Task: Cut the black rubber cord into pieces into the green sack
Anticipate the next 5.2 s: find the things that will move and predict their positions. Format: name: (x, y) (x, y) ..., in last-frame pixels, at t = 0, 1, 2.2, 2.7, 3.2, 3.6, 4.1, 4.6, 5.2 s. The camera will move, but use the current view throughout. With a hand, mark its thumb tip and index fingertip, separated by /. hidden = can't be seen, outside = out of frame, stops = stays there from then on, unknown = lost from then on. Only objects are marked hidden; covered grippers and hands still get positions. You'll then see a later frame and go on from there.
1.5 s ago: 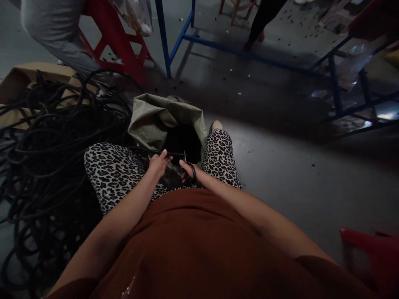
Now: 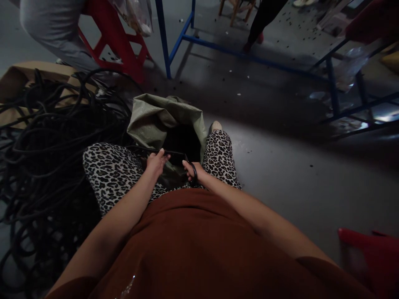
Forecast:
left hand: (164, 148)/(160, 153) (167, 150)/(163, 154) (167, 151)/(163, 155) (170, 151)/(166, 154) (170, 152)/(165, 155) (168, 150)/(164, 153) (167, 150)/(164, 153) (171, 152)/(168, 154) (173, 153)/(170, 155)

